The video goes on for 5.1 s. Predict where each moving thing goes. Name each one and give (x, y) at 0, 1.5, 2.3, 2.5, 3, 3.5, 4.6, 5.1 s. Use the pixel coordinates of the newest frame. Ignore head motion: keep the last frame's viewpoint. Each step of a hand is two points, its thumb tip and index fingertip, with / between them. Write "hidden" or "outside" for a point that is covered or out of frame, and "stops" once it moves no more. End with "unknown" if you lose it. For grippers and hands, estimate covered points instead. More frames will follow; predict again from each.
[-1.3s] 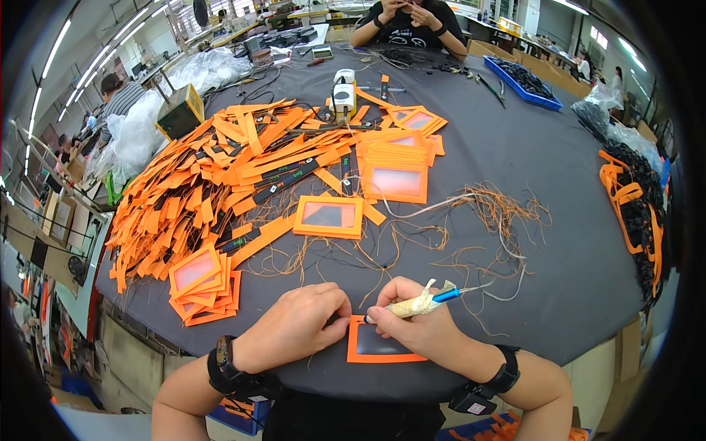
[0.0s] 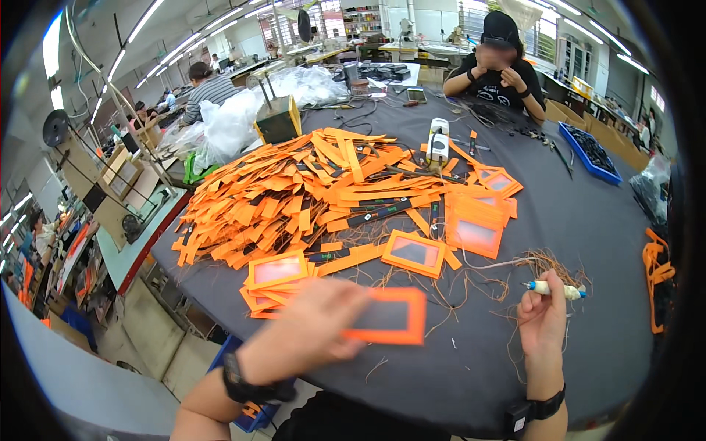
tape-wrapped blue heat pen: (556, 290) (519, 315) (534, 328) (385, 401) (534, 310) (534, 293) (489, 327) (517, 308)
orange card holder with clear window: (382, 315) (276, 274) stops
orange card holder with clear window: (415, 252) (309, 303) (305, 319) (289, 316) (305, 316) (423, 269) (433, 292) (433, 293)
left hand: (350, 340)/(365, 296) (286, 293)/(323, 280) (284, 325)/(313, 300) (270, 327)/(291, 293) (283, 312)/(313, 296) (420, 267)/(433, 265) (437, 309)/(447, 295) (437, 309)/(445, 298)
right hand: (554, 272)/(546, 280) (486, 292)/(480, 275) (513, 329)/(517, 309) (383, 402)/(378, 384) (517, 312)/(523, 292) (519, 270)/(504, 261) (465, 305)/(477, 295) (501, 290)/(479, 294)

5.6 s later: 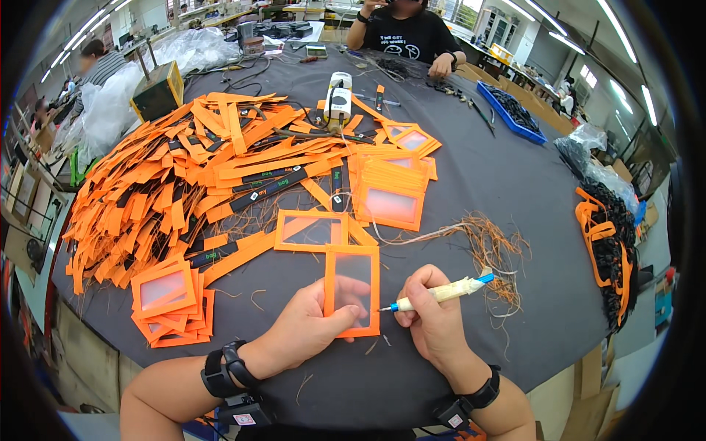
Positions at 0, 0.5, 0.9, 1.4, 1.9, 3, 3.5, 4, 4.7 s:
tape-wrapped blue heat pen: (441, 293) (440, 294) (440, 295) (440, 294) (440, 295) (453, 304) (424, 333) stops

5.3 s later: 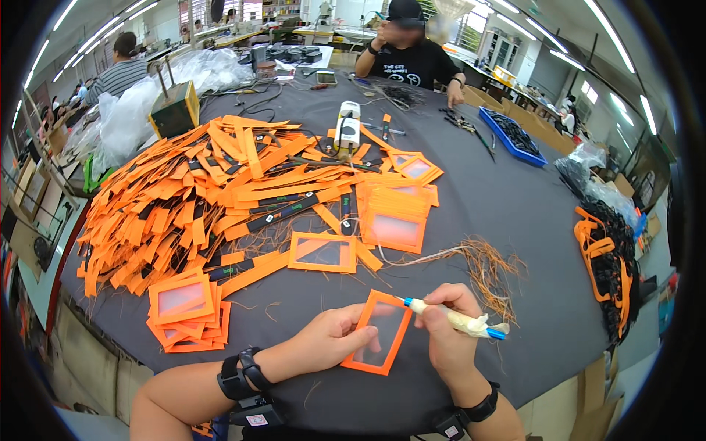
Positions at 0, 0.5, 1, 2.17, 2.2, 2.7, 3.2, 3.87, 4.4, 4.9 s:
tape-wrapped blue heat pen: (455, 319) (439, 323) (441, 322) (448, 307) (446, 306) (449, 308) (452, 304) (437, 290) (417, 303) (413, 306)
orange card holder with clear window: (377, 332) (377, 336) (377, 336) (369, 309) (370, 303) (373, 299) (384, 322) (389, 332) stops
left hand: (376, 331)/(390, 308) (376, 336)/(391, 313) (376, 336)/(392, 314) (364, 321)/(381, 303) (361, 319)/(380, 301) (332, 303)/(343, 259) (345, 290)/(352, 285) (346, 326)/(344, 314) (348, 319)/(344, 315) (349, 317)/(349, 311)
right hand: (425, 308)/(428, 304) (406, 318)/(411, 304) (408, 316)/(412, 304) (423, 294)/(425, 277) (422, 296)/(422, 278) (416, 303)/(427, 281) (420, 304)/(423, 285) (414, 288)/(402, 285) (389, 304)/(390, 305) (384, 311)/(384, 309)

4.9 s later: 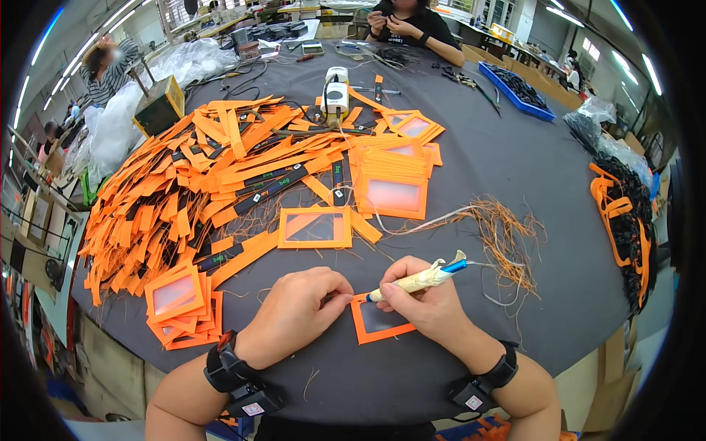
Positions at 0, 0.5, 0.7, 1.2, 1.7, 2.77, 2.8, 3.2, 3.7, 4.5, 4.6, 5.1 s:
tape-wrapped blue heat pen: (417, 281) (416, 281) (416, 281) (497, 230) (509, 229) (493, 245) (491, 255) (446, 281) (481, 260) (458, 295) stops
orange card holder with clear window: (387, 315) (387, 314) (387, 315) (395, 310) (314, 294) (172, 287) stops
orange card holder with clear window: (314, 227) (314, 227) (314, 227) (314, 227) (314, 227) (349, 252) (356, 263) (381, 326) (372, 321) (371, 309) stops
left hand: (346, 298)/(346, 291) (346, 296)/(344, 291) (346, 294)/(343, 290) (368, 338)/(376, 291) (285, 331)/(283, 272) (328, 255)/(333, 247) (338, 263)/(344, 258) (370, 317)/(382, 311) (369, 310)/(378, 299) (365, 302)/(380, 280) stops
right hand: (384, 289)/(385, 286) (381, 288)/(384, 289) (382, 288)/(384, 288) (492, 216)/(483, 223) (503, 210)/(496, 220) (480, 229)/(463, 219) (473, 233)/(460, 220) (410, 290)/(420, 257) (461, 249)/(450, 227) (423, 284)/(415, 278) stops

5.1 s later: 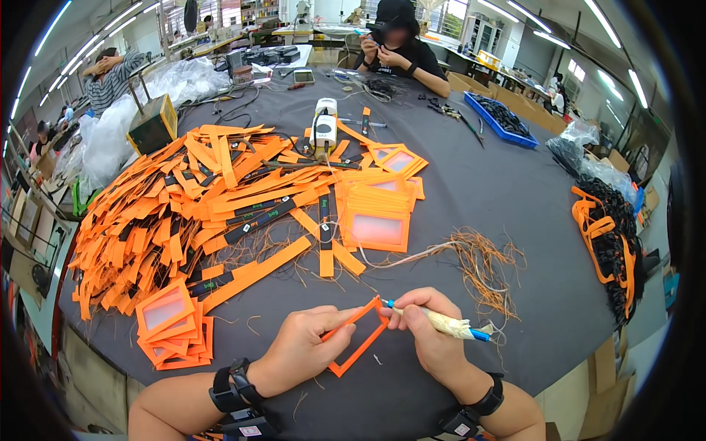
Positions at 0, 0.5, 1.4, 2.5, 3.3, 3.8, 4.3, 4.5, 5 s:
tape-wrapped blue heat pen: (438, 321) (437, 320) (445, 317) (410, 341) (427, 313) (433, 298) stops
orange card holder with clear window: (355, 336) (355, 336) (357, 333) (351, 320) (356, 313) (347, 284) stops
left hand: (349, 330)/(365, 307) (351, 329)/(366, 308) (352, 327)/(361, 312) (317, 329)/(320, 317) (333, 325)/(320, 309) (339, 304)/(343, 291) stops
right hand: (407, 309)/(397, 305) (406, 308)/(396, 305) (419, 303)/(409, 298) (367, 339)/(376, 338) (400, 303)/(400, 311) (413, 285)/(409, 292) unknown

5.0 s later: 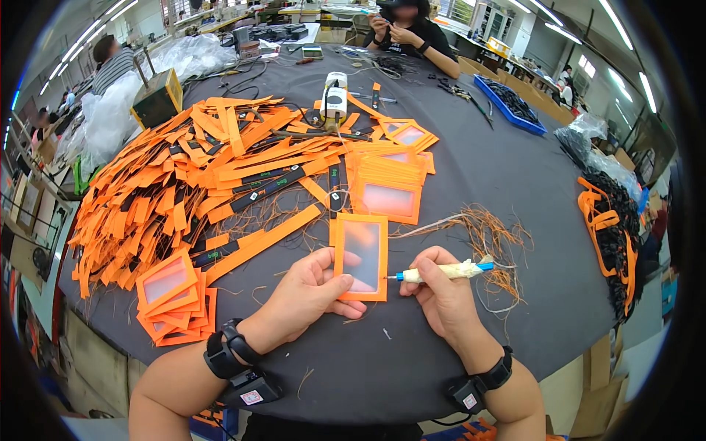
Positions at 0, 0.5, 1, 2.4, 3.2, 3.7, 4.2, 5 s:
tape-wrapped blue heat pen: (443, 272) (444, 273) (444, 273) (445, 276) (449, 276) (447, 276) (463, 271) (442, 292)
orange card holder with clear window: (361, 257) (361, 257) (361, 257) (361, 257) (361, 255) (363, 255) (362, 255) (388, 300)
left hand: (352, 278)/(356, 263) (352, 277)/(356, 263) (352, 278)/(356, 264) (352, 278)/(357, 264) (351, 275)/(356, 260) (351, 276)/(356, 261) (352, 276)/(357, 261) (330, 276)/(353, 245)
right hand: (423, 259)/(419, 265) (423, 262)/(419, 265) (422, 262)/(418, 267) (422, 266)/(419, 272) (424, 265)/(420, 268) (422, 266)/(418, 270) (448, 254)/(434, 255) (403, 299)/(411, 273)

